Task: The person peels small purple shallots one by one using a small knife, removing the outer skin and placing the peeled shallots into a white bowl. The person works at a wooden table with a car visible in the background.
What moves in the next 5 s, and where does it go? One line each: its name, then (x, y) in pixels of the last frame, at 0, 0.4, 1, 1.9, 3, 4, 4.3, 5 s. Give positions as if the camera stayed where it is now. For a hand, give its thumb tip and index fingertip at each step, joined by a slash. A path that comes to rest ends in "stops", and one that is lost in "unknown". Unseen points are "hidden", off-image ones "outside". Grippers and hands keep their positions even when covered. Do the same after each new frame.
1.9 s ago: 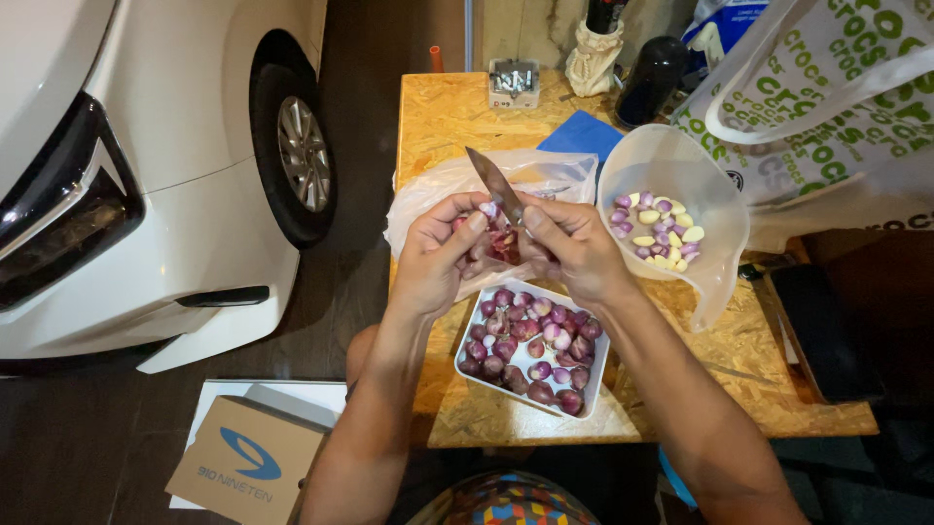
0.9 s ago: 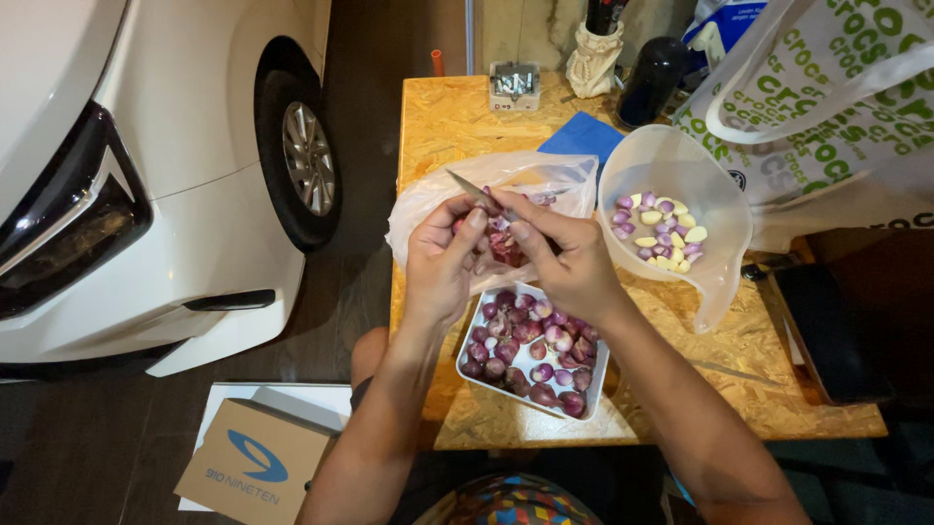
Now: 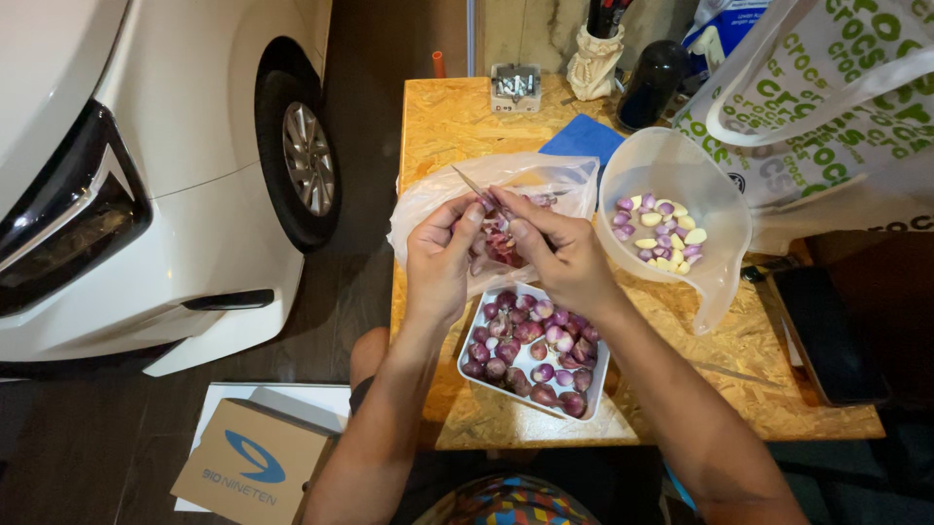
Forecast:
small knife: (495, 203) (494, 202) (512, 198) (534, 184) (542, 175) (512, 219) (508, 218) (515, 199)
small purple shallot: (489, 209) (488, 205) (488, 204) (484, 206) (497, 226) (486, 214) (494, 209) (507, 212)
left hand: (473, 212)/(483, 201) (488, 216)/(489, 191) (484, 214)/(493, 193) (476, 216)/(481, 197) (493, 229)/(505, 219) (471, 214)/(482, 191) (478, 215)/(492, 194) (492, 218)/(504, 200)
right hand: (514, 226)/(501, 190) (513, 221)/(500, 192) (535, 210)/(505, 205) (548, 189)/(530, 211) (526, 205)/(526, 199) (527, 233)/(515, 186) (523, 232)/(509, 187) (533, 209)/(512, 192)

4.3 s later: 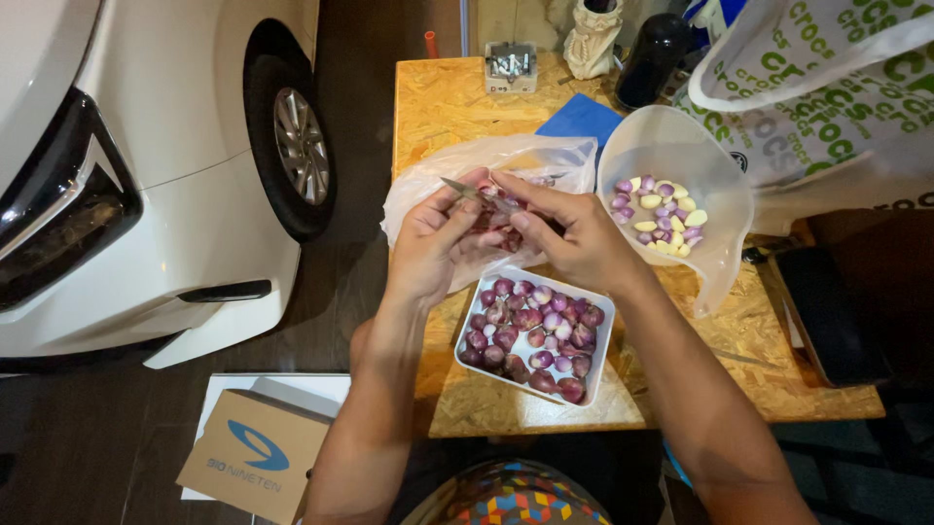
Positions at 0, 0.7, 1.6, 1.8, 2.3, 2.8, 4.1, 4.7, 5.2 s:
small knife: (499, 204) (506, 185) (509, 193) (501, 210) (501, 213) (497, 219) (497, 194) (532, 191) (538, 177)
small purple shallot: (486, 195) (499, 198) (492, 198) (485, 197) (493, 206) (490, 216) (491, 200) (473, 195) (485, 201)
left hand: (469, 202)/(483, 181) (484, 205)/(496, 186) (489, 207)/(501, 187) (473, 205)/(489, 181) (470, 212)/(491, 210) (474, 223)/(497, 221) (474, 196)/(499, 193) (458, 196)/(482, 182) (477, 207)/(479, 195)
right hand: (515, 219)/(500, 173) (525, 195)/(503, 178) (527, 205)/(504, 184) (518, 224)/(502, 173) (517, 227)/(498, 179) (515, 234)/(492, 197) (517, 216)/(500, 181) (533, 196)/(517, 175) (523, 196)/(532, 197)

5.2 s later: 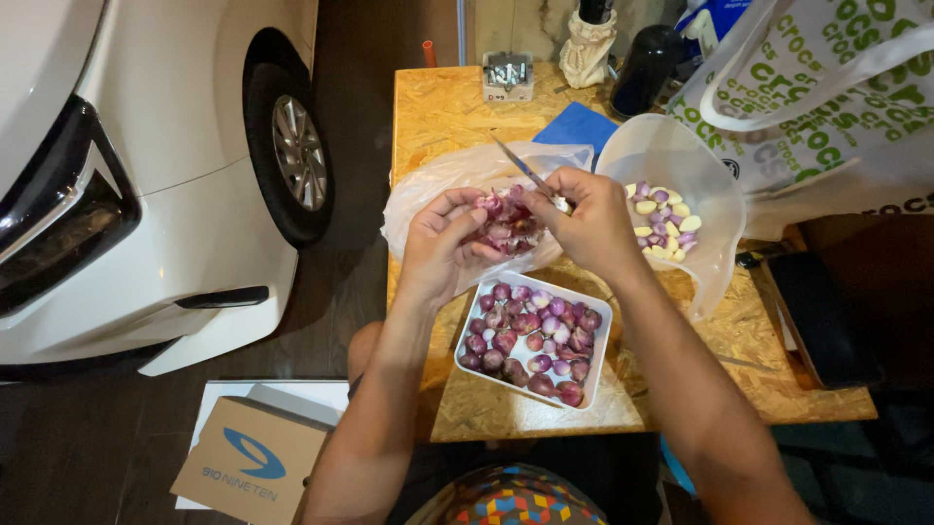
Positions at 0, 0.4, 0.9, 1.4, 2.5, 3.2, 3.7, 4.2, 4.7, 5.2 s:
small knife: (539, 181) (510, 194) (527, 180) (526, 186) (487, 194) (500, 183) (531, 177) (540, 179) (518, 208) (539, 195)
small purple shallot: (486, 204) (490, 201) (475, 201) (494, 196) (486, 198) (480, 189) (472, 190) (487, 204) (496, 213) (503, 209)
left hand: (478, 210)/(481, 199) (475, 206)/(486, 191) (456, 200)/(473, 183) (475, 203)/(498, 198) (474, 202)/(495, 201) (463, 195)/(486, 181) (457, 197)/(484, 184) (484, 211)/(493, 192) (503, 219)/(508, 219) (491, 212)/(507, 206)
right hand: (524, 200)/(532, 200) (498, 211)/(499, 201) (520, 205)/(524, 164) (497, 209)/(495, 184) (502, 209)/(494, 172) (522, 191)/(494, 183) (546, 173)/(542, 211) (518, 214)/(514, 196) stops

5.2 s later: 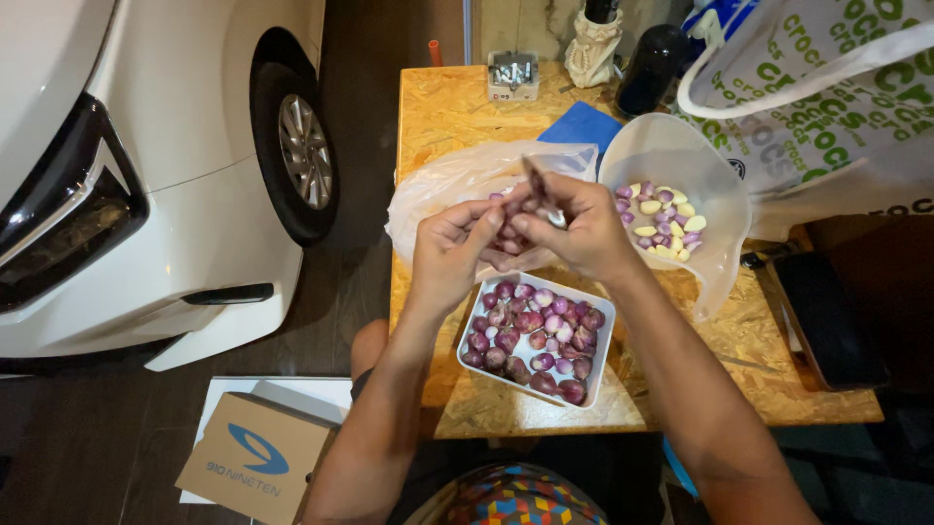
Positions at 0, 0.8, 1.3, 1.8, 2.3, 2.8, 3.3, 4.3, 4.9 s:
small knife: (543, 195) (555, 176) (550, 176) (548, 179) (549, 194) (500, 212) (499, 213) (506, 199) (502, 214)
small purple shallot: (506, 210) (503, 205) (505, 202) (501, 208) (498, 204) (482, 198) (485, 208) stops
left hand: (494, 212)/(510, 207) (477, 216)/(498, 197) (500, 213)/(510, 186) (504, 221)/(500, 190) (490, 215)/(502, 194) (474, 209)/(484, 192) (481, 214)/(493, 205) (485, 221)/(489, 200) (484, 222)/(488, 198)
right hand: (522, 221)/(511, 200) (529, 216)/(524, 195) (522, 209)/(515, 199) (512, 211)/(515, 192) (515, 212)/(510, 190) (516, 229)/(500, 174) (521, 228)/(497, 198) stops

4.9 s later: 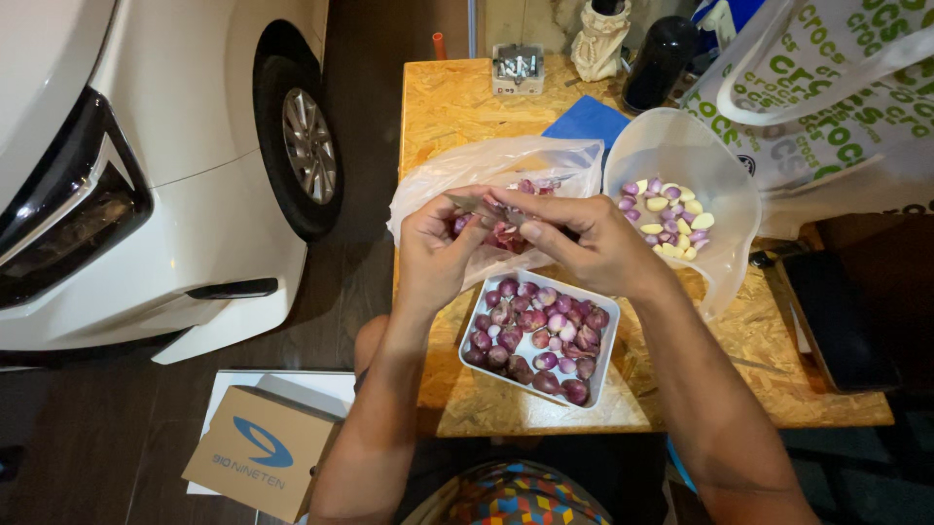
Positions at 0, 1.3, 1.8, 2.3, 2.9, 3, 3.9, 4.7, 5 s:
small knife: (504, 213) (493, 197) (519, 184) (521, 182) (494, 216) (494, 216) (502, 209) (531, 210) (499, 212)
small purple shallot: (492, 207) (488, 204) (475, 200) (485, 206) (484, 209) (485, 209) (494, 210) (481, 208) (483, 209)
right hand: (524, 230)/(500, 194) (517, 215)/(495, 194) (535, 193)/(507, 192) (513, 205)/(514, 177) (515, 234)/(493, 195) (517, 234)/(492, 195) (522, 226)/(501, 191) (530, 230)/(507, 185) (523, 229)/(498, 196)

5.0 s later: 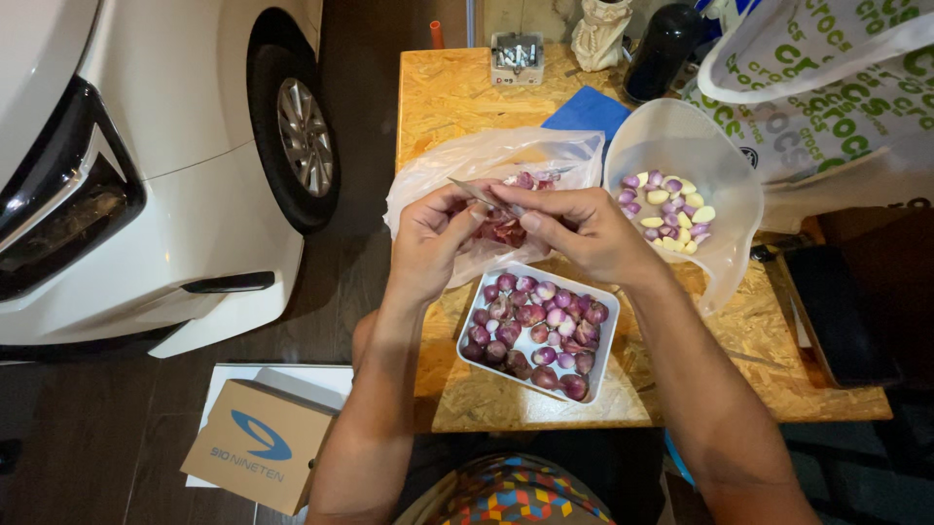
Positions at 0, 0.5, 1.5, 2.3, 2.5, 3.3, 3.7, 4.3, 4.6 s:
small knife: (501, 206) (501, 193) (541, 165) (542, 165) (546, 156) (486, 231) (519, 205) (563, 154) (558, 153)
small purple shallot: (485, 203) (481, 199) (467, 187) (475, 196) (497, 231) (492, 226) (496, 222) (510, 199) (505, 196)
left hand: (480, 209)/(487, 199) (487, 211)/(485, 187) (456, 187)/(474, 167) (469, 193)/(486, 186) (507, 232)/(517, 218) (431, 174)/(492, 174) (439, 181)/(490, 164) (505, 215)/(506, 184) (493, 206)/(497, 189)
right hand: (525, 222)/(500, 189) (528, 210)/(502, 191) (557, 173)/(528, 158) (523, 188)/(526, 179) (523, 173)/(530, 170) (490, 252)/(482, 221) (504, 206)/(500, 202) (521, 192)/(516, 189) (523, 192)/(515, 192)

